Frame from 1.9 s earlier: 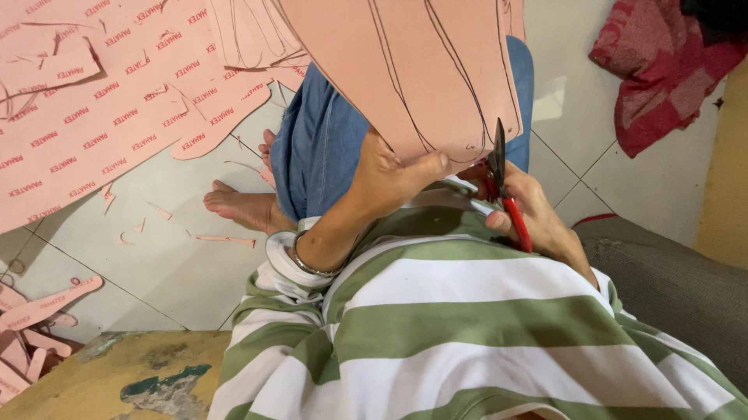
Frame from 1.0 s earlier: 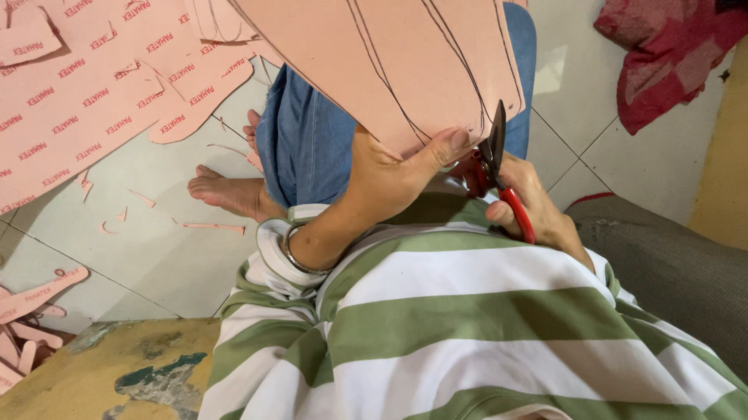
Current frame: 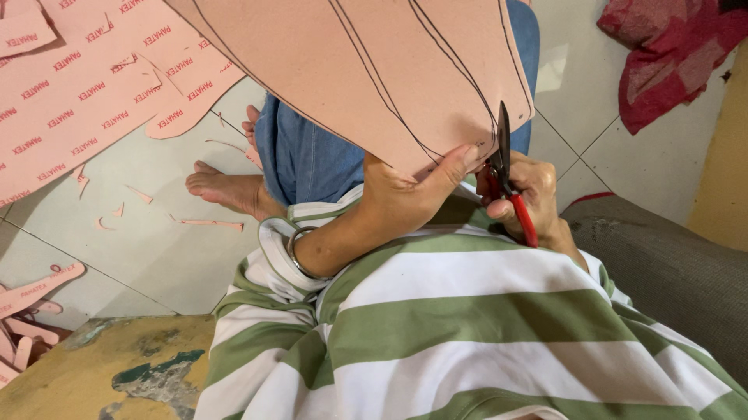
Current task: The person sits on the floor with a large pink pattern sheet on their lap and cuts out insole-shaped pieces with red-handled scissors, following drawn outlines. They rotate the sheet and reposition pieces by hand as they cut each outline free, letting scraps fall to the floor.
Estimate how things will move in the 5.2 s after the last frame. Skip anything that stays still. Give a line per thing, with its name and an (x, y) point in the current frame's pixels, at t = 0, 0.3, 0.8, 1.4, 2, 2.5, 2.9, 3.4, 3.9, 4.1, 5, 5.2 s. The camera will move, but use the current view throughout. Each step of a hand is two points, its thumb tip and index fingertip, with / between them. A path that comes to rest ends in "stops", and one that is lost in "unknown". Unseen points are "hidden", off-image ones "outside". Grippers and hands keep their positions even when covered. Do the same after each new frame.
red-handled scissors: (505, 175) (508, 181) (502, 179) (500, 175) (498, 172) (501, 179) (501, 180) (495, 173) (498, 175) (497, 175) (509, 183) (517, 198)
pink sheet with drawn outlines: (380, 64) (380, 64) (394, 62) (415, 65) (416, 65) (432, 71) (426, 70) (416, 64) (427, 69) (427, 69) (420, 71) (416, 70)
left hand: (465, 149)/(464, 136) (467, 156)/(467, 145) (461, 145)/(457, 131) (465, 143)/(462, 137) (461, 141)/(459, 128) (458, 134)/(452, 119) (457, 137)/(451, 123) (436, 112)/(437, 104) (447, 129)/(442, 121) (446, 130)/(438, 116) (437, 122)/(438, 98) (440, 125)/(441, 103)
right hand: (496, 214)/(489, 193) (495, 217)/(496, 197) (494, 216)/(479, 189) (488, 205)/(489, 197) (486, 204)/(493, 202) (490, 212)/(489, 196) (487, 211)/(478, 188) (486, 205)/(485, 191) (488, 205)/(479, 185) (486, 205)/(481, 187) (484, 196)/(471, 184) (478, 192)/(476, 183)

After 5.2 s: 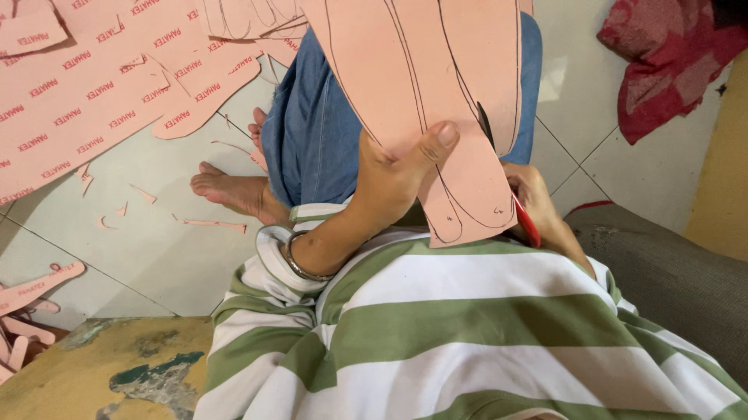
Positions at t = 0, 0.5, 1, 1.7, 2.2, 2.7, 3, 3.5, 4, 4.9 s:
red-handled scissors: (519, 204) (517, 204) (512, 194) (507, 190) (506, 152) (623, 95) (740, 119) (746, 59) (562, 130) (517, 152)
pink sheet with drawn outlines: (425, 76) (433, 74) (424, 67) (407, 58) (329, 57) (452, 57) (581, 53) (563, 81) outside (478, 18)
left hand: (448, 130)/(448, 109) (456, 137)/(453, 127) (451, 133)/(445, 123) (428, 125)/(430, 121) (305, 86)/(314, 60) (457, 144)/(464, 130) (370, 63)/(396, 49) (458, 129)/(468, 107) (467, 47)/(461, 14) (491, 99)/(468, 77)
right hand: (481, 197)/(478, 189) (488, 191)/(484, 192) (483, 199)/(480, 193) (477, 196)/(473, 188) (497, 193)/(469, 166) (559, 118)/(560, 79) (691, 91)/(714, 30) (688, 74)/(701, 36) (549, 153)/(531, 132) (507, 196)/(491, 151)

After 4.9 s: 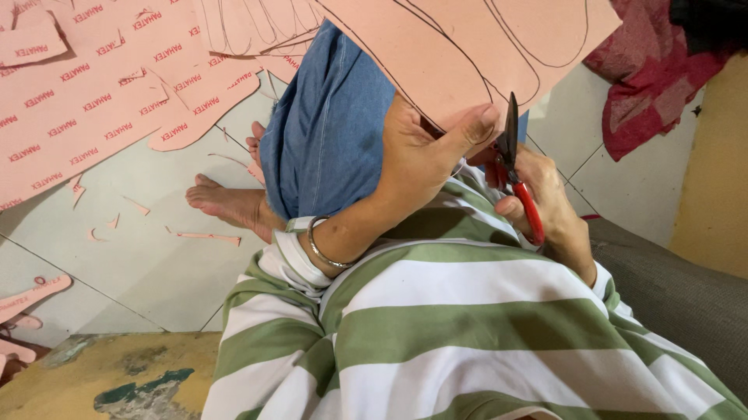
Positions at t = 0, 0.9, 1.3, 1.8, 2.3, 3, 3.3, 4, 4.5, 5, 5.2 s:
red-handled scissors: (511, 167) (510, 169) (507, 172) (506, 170) (507, 179) (515, 183) (511, 181) (517, 190) (512, 191) (517, 200) (518, 204)
pink sheet with drawn outlines: (473, 41) (472, 45) (464, 49) (476, 50) (498, 60) (503, 72) (495, 69) (505, 83) (494, 79) (489, 83) (494, 87)
left hand: (486, 116)/(465, 95) (488, 124)/(467, 108) (483, 125)/(465, 109) (485, 130)/(468, 111) (487, 126)/(485, 132) (492, 144)/(481, 172) (486, 129)/(476, 147) (492, 150)/(478, 181) (486, 138)/(476, 151) (490, 156)/(487, 164) (491, 162)/(476, 184)
right hand: (503, 209)/(485, 165) (498, 207)/(498, 184) (488, 205)/(497, 183) (489, 204)/(499, 193) (503, 214)/(494, 190) (498, 217)/(499, 195) (504, 219)/(493, 197) (500, 220)/(497, 191) (485, 209)/(492, 198) (493, 200)/(506, 198) (494, 201)/(501, 199)

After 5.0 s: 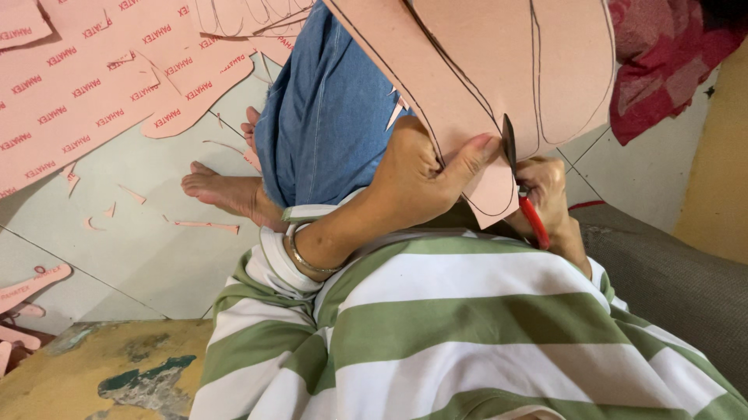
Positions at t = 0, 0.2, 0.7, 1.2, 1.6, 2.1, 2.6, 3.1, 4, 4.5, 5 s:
red-handled scissors: (519, 187) (520, 191) (512, 189) (508, 185) (505, 180) (513, 190) (510, 191) (508, 193) (583, 127) (528, 112) (532, 138)
pink sheet with drawn outlines: (491, 64) (496, 69) (489, 70) (478, 66) (477, 63) (481, 65) (469, 66) (463, 61) (455, 52) (495, 75) (442, 54)
left hand: (491, 142)/(488, 151) (492, 149)/(476, 171) (479, 134)/(479, 137) (474, 132)/(469, 144) (470, 119)/(452, 148) (472, 125)/(460, 139) (465, 123)/(445, 161) (458, 115)/(448, 147) (433, 84)/(426, 78) (469, 126)/(477, 111) (428, 71)/(427, 57)
right hand: (494, 187)/(508, 185) (496, 189)/(503, 186) (490, 198)/(496, 190) (486, 189)/(494, 188) (480, 189)/(493, 189) (487, 188)/(497, 187) (479, 190)/(490, 193) (473, 185)/(480, 187) (557, 158)/(539, 133) (501, 141)/(495, 138) (516, 165)/(500, 155)

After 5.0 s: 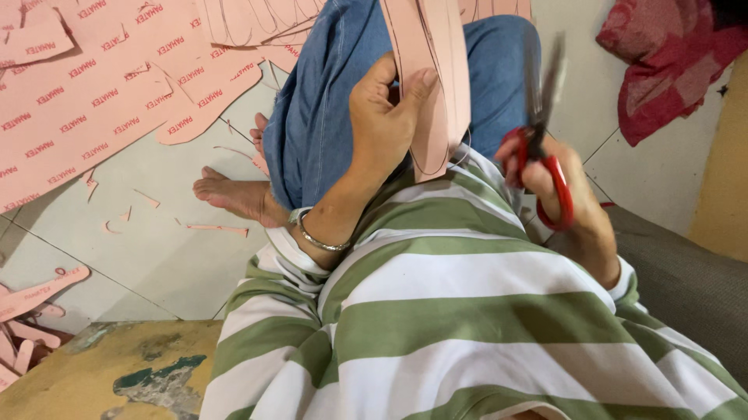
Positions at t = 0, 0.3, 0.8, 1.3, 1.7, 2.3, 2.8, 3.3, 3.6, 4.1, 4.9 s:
red-handled scissors: (536, 140) (495, 166) (506, 171) (512, 173) (495, 168) (498, 167) (495, 166) (493, 161) stops
pink sheet with drawn outlines: (444, 58) (448, 58) (453, 62) (480, 57) (482, 53) (505, 61) (500, 65) (521, 66) (521, 67) (493, 46) (472, 24)
left hand: (430, 75)/(430, 62) (424, 71)/(421, 73) (422, 73)/(423, 80) (445, 88)/(437, 88) (445, 93)/(444, 91) (466, 117)/(460, 116) (462, 117)/(458, 116) (467, 124)/(462, 124) (469, 127)/(463, 126) (470, 121)/(469, 106) (465, 110)/(452, 115)
right hand: (520, 167)/(504, 158) (505, 200)/(489, 196) (540, 193)/(496, 209) (556, 198)/(498, 211) (521, 196)/(492, 198) (503, 198)/(495, 180) (494, 195)/(480, 170) (495, 191)/(477, 174) (495, 184)/(476, 167) (491, 192)/(470, 174) (494, 185)/(483, 188)

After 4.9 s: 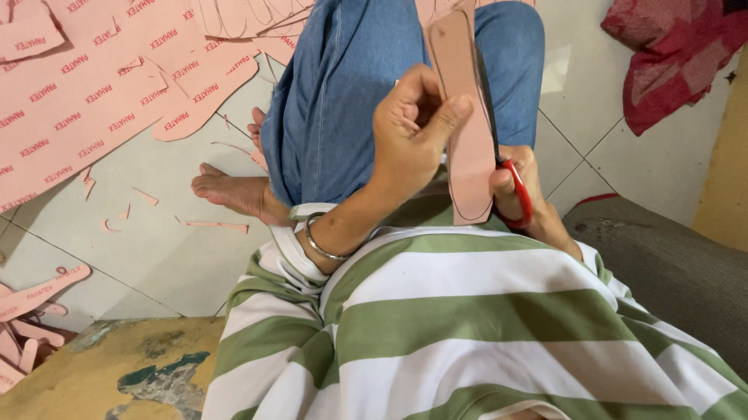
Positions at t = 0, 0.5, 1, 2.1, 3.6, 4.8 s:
red-handled scissors: (497, 149) (530, 132) (517, 113) (504, 109) (510, 123) (512, 119)
pink sheet with drawn outlines: (479, 9) outside stops
narrow pink insole strip: (467, 117) (444, 103) (462, 113) (479, 124) (488, 134) (482, 138)
left hand: (467, 101)/(454, 107) (449, 89)/(446, 92) (471, 101)/(460, 111) (486, 113)/(472, 127) (500, 52)/(481, 77) (497, 50)/(479, 70)
right hand: (497, 177)/(485, 180) (549, 184)/(493, 144) (534, 161)/(484, 125) (519, 148)/(476, 130) (505, 180)/(476, 130) (522, 168)/(492, 146)

